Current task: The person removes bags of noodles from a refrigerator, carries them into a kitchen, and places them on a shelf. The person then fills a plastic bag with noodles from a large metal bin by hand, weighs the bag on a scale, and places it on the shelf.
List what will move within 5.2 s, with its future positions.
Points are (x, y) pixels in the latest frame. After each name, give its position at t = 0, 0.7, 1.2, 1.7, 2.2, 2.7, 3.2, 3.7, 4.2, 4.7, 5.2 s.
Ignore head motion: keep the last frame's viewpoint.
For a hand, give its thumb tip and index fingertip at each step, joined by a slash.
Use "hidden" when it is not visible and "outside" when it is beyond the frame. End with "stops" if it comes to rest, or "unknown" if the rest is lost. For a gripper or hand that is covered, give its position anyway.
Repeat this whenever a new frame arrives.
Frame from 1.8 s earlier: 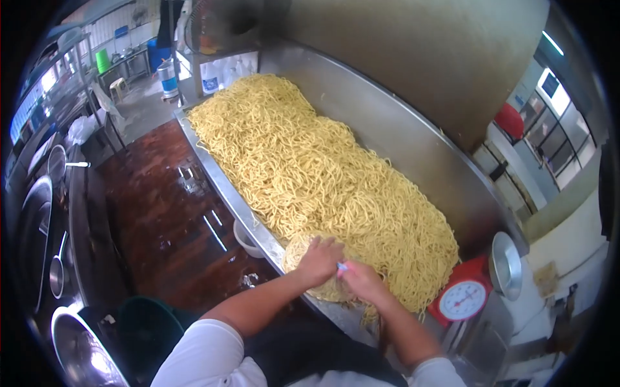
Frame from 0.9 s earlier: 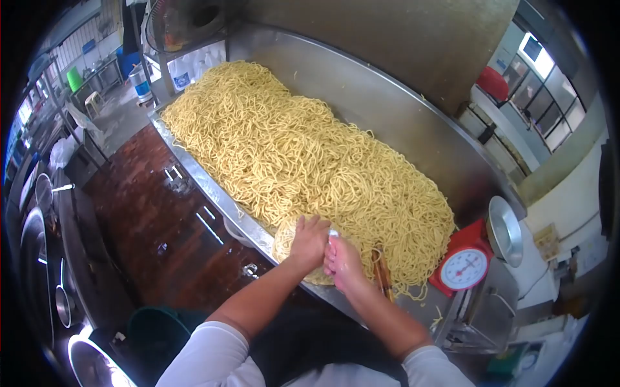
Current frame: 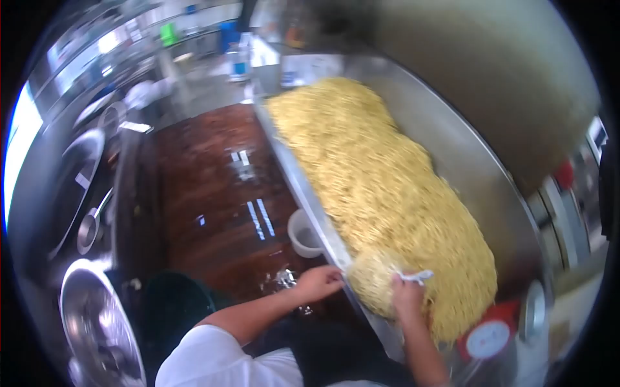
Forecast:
clear bag of yellow noodles: (378, 282) (371, 297) outside outside hidden hidden hidden hidden hidden hidden hidden
left hand: (341, 282)/(339, 272) outside/(241, 386) outside unknown
right hand: (394, 277)/(400, 279) (380, 285)/(376, 286) outside unknown

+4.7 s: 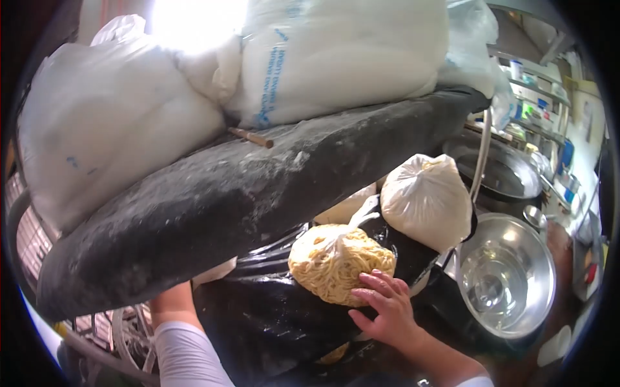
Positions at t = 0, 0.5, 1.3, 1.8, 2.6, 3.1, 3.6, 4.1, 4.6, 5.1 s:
clear bag of yellow noodles: (341, 263) (341, 263) (341, 263) (341, 263) (341, 263) (341, 263) (344, 253) (361, 184) (353, 182) (357, 159)
large tied white bag: (426, 201) (426, 201) (421, 204) (443, 210) (272, 246) (279, 234) stops
right hand: (356, 311)/(358, 291) (362, 306)/(364, 287) (411, 170)/(417, 165) (460, 147)/(464, 140) (261, 201)/(264, 189) (333, 238)/(329, 214) (374, 256)/(372, 217) (358, 152)/(361, 143) (355, 163)/(360, 149) (399, 183)/(409, 161)

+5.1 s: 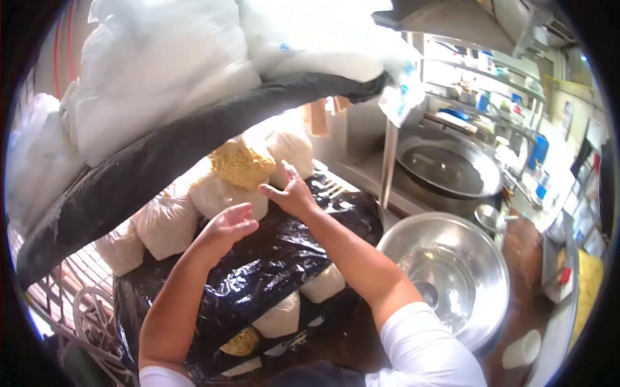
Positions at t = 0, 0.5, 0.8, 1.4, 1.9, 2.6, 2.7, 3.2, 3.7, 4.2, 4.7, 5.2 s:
left hand: (256, 223)/(247, 206) (314, 377)/(326, 368) outside/(417, 382) outside/(503, 378) (558, 334)/(558, 330) (563, 273)/(559, 271) (563, 260)/(559, 259) (564, 213)/(561, 212) (532, 151)/(531, 153) (506, 157)/(504, 157) (508, 160)/(507, 161) (506, 144)/(504, 146)
right hand: (263, 188)/(289, 161) (391, 366)/(391, 360) outside (519, 379)/(516, 376) unknown

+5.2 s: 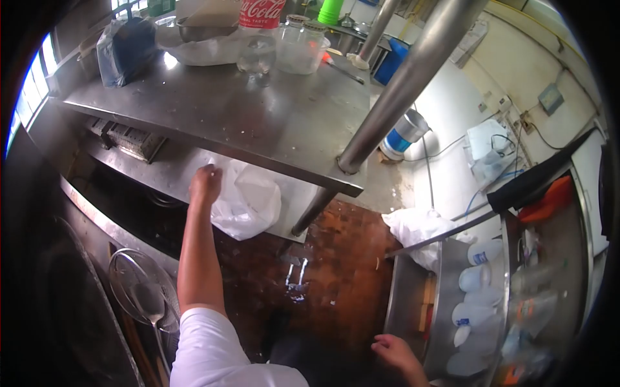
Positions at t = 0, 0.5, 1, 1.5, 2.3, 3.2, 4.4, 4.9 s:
thin translucent plastic bag: (211, 174) (350, 301) outside outside outside hidden hidden hidden
left hand: (219, 167)/(215, 170) (351, 302)/(361, 283) outside outside outside unknown
right hand: (374, 344)/(378, 338) (392, 341)/(389, 327) outside outside outside unknown

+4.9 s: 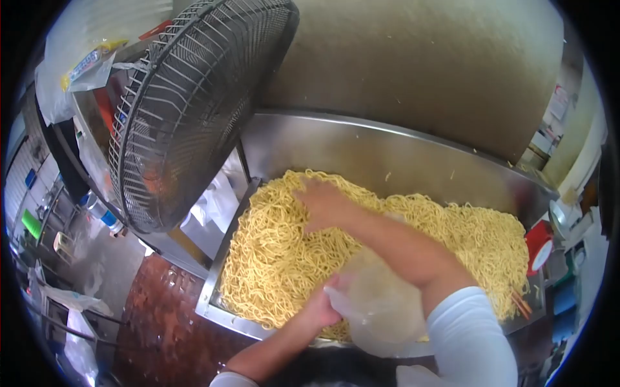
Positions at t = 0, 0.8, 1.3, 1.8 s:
thin translucent plastic bag: (380, 302) (378, 318) (386, 310) (345, 323)
handful of yellow noodles: (315, 208) (325, 220) (389, 191) (338, 294)
left hand: (341, 277)/(355, 274) (323, 299)/(340, 301) (321, 263)/(332, 268) (300, 288)/(301, 286)
right hand: (312, 227)/(300, 188) (337, 201)/(336, 192) (394, 180)/(390, 159) (365, 312)/(351, 287)

